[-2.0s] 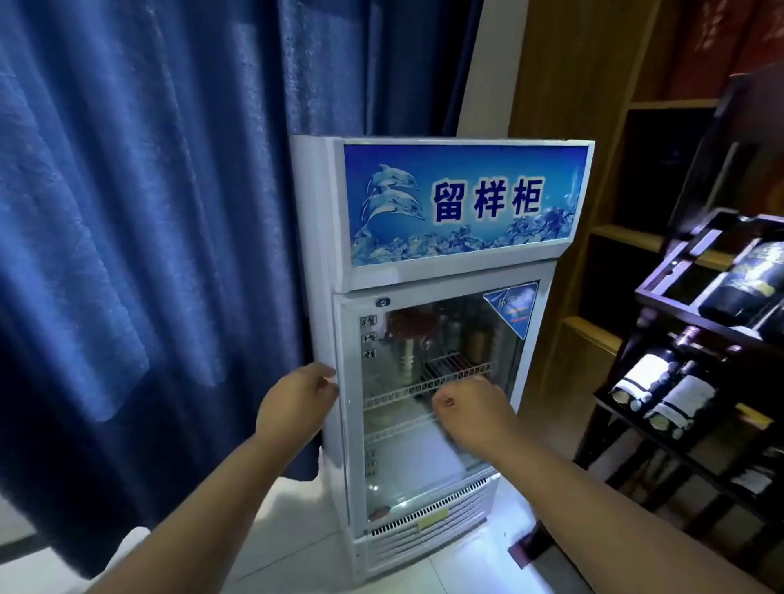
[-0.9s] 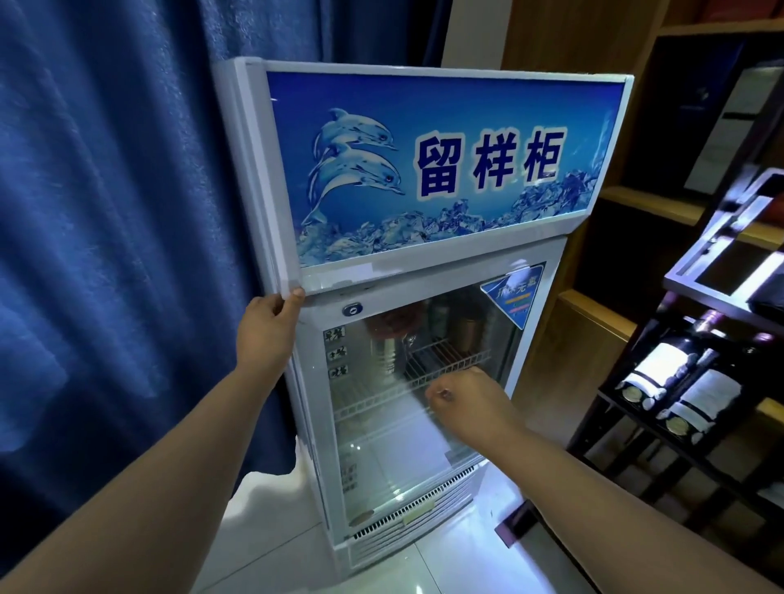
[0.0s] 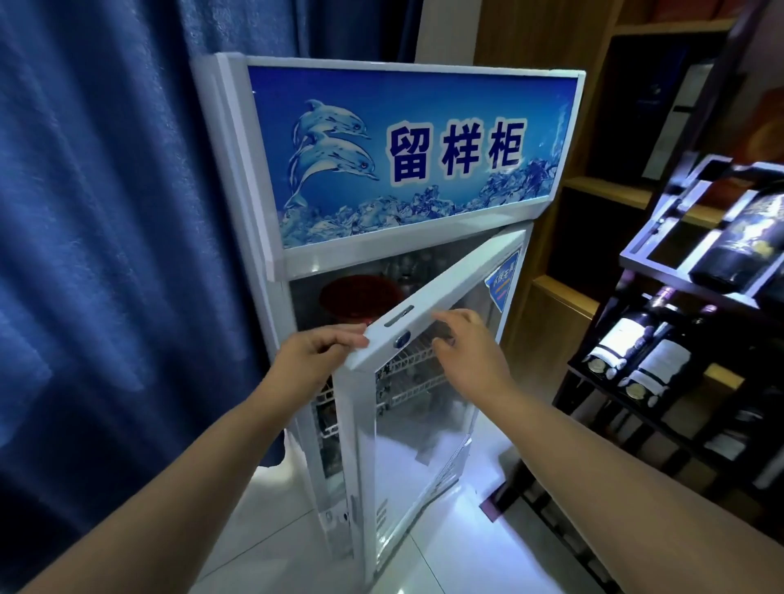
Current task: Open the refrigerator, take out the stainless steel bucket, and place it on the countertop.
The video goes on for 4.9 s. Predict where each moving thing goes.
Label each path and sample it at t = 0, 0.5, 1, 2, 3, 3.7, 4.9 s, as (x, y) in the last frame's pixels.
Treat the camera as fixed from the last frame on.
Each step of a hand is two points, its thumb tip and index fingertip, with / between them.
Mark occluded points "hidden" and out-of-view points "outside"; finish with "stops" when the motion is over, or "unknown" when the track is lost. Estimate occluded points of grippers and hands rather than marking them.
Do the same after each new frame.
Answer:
white-framed glass refrigerator door: (431, 404) (507, 444) (602, 451) (583, 498) stops
stainless steel bucket: (365, 328) (365, 328) (365, 328) (365, 328) (370, 333) (404, 350) (216, 570)
round red plastic lid: (360, 296) (360, 296) (360, 296) (360, 296) (365, 297) (398, 306) (167, 470)
left hand: (346, 344)/(366, 342) (535, 448)/(562, 417) (724, 471)/(763, 438) (424, 351)/(423, 341) (351, 303)/(351, 305) (385, 314)/(372, 313) (115, 578)/(97, 569)
right hand: (436, 334)/(434, 308) (564, 360)/(551, 343) (713, 372)/(698, 367) (453, 318)/(454, 326) (399, 295)/(395, 301) (435, 308)/(429, 310) (251, 463)/(248, 474)

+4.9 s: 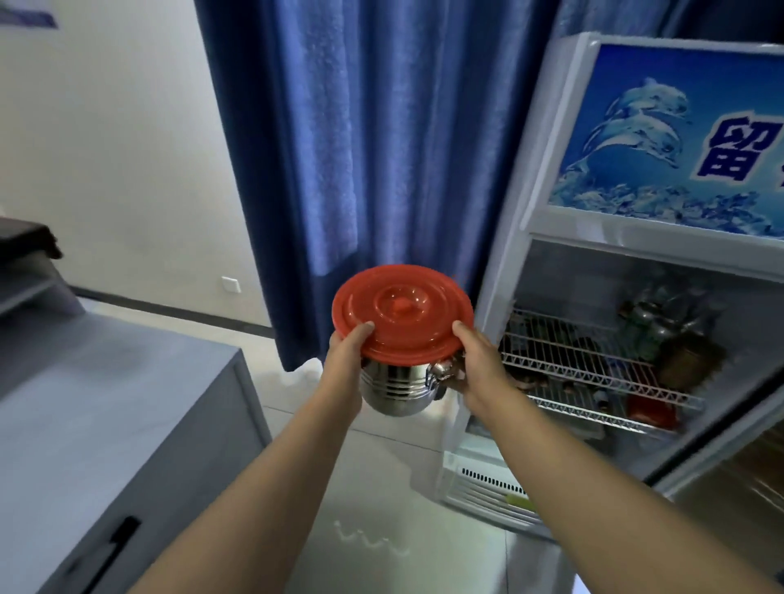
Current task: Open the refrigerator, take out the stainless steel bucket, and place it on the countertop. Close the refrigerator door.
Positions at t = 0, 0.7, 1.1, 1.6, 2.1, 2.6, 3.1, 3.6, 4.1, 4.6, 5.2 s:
white-framed glass refrigerator door: (735, 508) (735, 508) (735, 508) (735, 508) (735, 508) (735, 508) (735, 508) outside outside (631, 376) (578, 318)
stainless steel bucket: (399, 377) (197, 372) (140, 379) (139, 377) (148, 367) stops
round red plastic lid: (402, 311) (180, 305) (121, 312) stops
left hand: (372, 326)/(368, 317) (122, 322)/(131, 313) (57, 328)/(58, 324) (27, 315)/(33, 323) (113, 276)/(123, 259) (375, 301)/(382, 299) (711, 374)/(690, 388) outside outside (656, 337)/(673, 323) (532, 260)/(521, 240)
right hand: (451, 326)/(447, 330) (213, 311)/(211, 310) (150, 313)/(152, 311) (145, 305)/(154, 308) (255, 299)/(252, 298) (450, 329)/(438, 322) outside outside outside (689, 306)/(696, 326) (604, 263)/(626, 257)

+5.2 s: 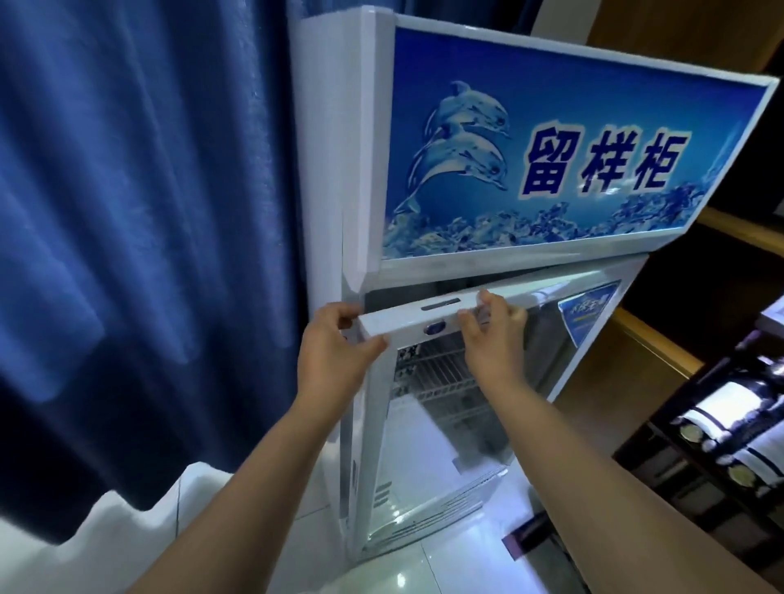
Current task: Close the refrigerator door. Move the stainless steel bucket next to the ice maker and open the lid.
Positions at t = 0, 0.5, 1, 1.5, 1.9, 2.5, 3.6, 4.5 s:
left hand: (389, 335)/(364, 308) (371, 309)/(347, 286) (367, 309)/(338, 275) (320, 345)/(312, 321) (209, 449)/(203, 423) outside unknown
right hand: (464, 308)/(479, 291) (451, 314)/(459, 295) (447, 318)/(448, 305) (356, 354)/(347, 353) (261, 420)/(250, 431) outside outside unknown

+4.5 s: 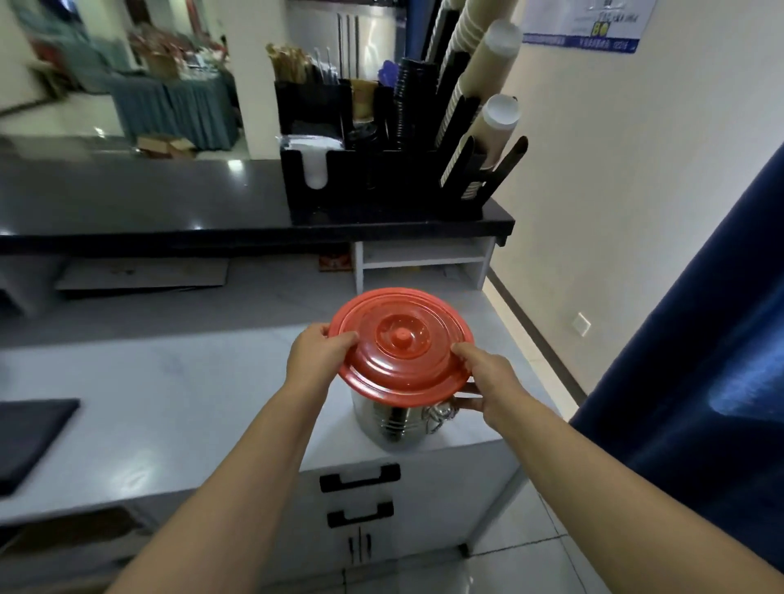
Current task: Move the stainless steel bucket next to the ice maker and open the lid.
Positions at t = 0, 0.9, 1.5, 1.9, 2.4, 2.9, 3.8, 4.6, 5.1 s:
stainless steel bucket: (399, 413) (49, 573) outside outside outside outside outside outside outside
round red plastic lid: (402, 343) outside outside outside outside outside outside outside outside
left hand: (354, 333)/(353, 332) outside unknown
right hand: (451, 349)/(449, 360) (11, 478)/(20, 495) outside outside outside outside outside outside outside

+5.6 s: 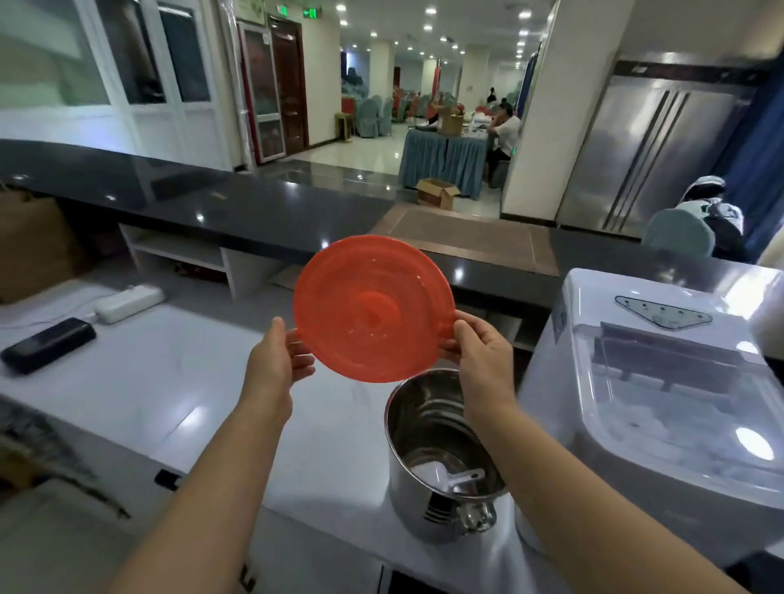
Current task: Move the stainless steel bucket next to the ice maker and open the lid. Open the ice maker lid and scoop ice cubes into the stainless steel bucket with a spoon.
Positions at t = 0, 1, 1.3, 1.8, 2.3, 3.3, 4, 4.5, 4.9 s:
round red plastic lid: (374, 309) (328, 398) (330, 407) (335, 402) stops
clear ice maker lid: (680, 404) (680, 404) (680, 404) (680, 404) (680, 404) (686, 412) (745, 292) (696, 271) (696, 271)
left hand: (278, 320)/(309, 333) (272, 398)/(287, 382) (274, 396)/(280, 393) (349, 332)/(358, 329) (531, 373)/(529, 334) (638, 463)/(681, 366) (666, 233)/(697, 246) (598, 272)/(612, 269) (589, 291)/(598, 283)
right hand: (457, 324)/(443, 315) (423, 331)/(411, 323) (425, 331)/(412, 324) (455, 341)/(439, 331) (578, 332)/(559, 320) outside outside outside outside

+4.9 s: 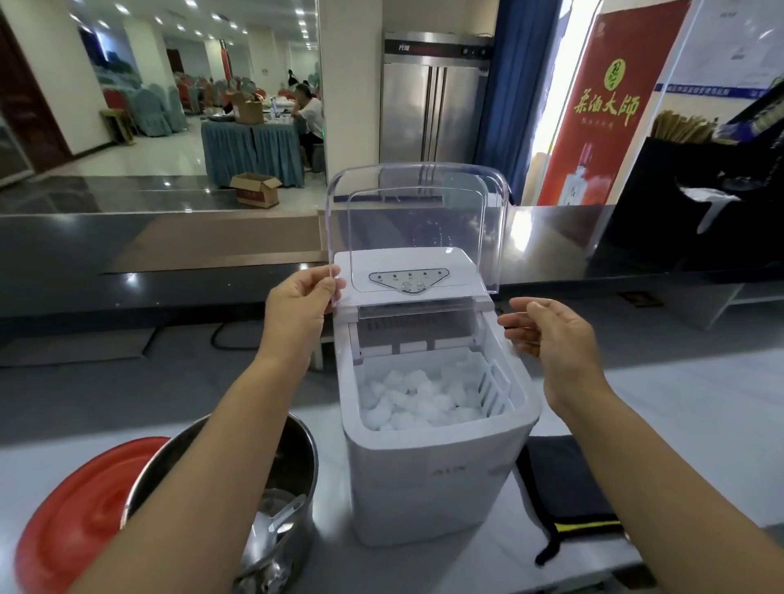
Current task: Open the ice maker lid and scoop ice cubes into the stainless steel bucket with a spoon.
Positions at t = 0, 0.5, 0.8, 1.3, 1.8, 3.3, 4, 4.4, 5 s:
white plastic ice scoop: (266, 532) (266, 532) (266, 532) (266, 532) (242, 547) (248, 436) (391, 324) (468, 359) (456, 376)
left hand: (329, 279)/(338, 268) (312, 265)/(318, 256) (258, 307)/(264, 297) (230, 401)/(234, 390) (227, 410)/(224, 413) (267, 394)/(266, 397) (321, 289)/(327, 275) (341, 293)/(349, 295) (340, 302)/(347, 302)
right hand: (533, 307)/(512, 307) (444, 309)/(421, 304) (323, 327)/(299, 327) (218, 483)/(217, 486) (256, 527)/(255, 507) (285, 422)/(263, 410) (416, 307)/(406, 311) (470, 318)/(482, 320) (454, 330)/(454, 332)

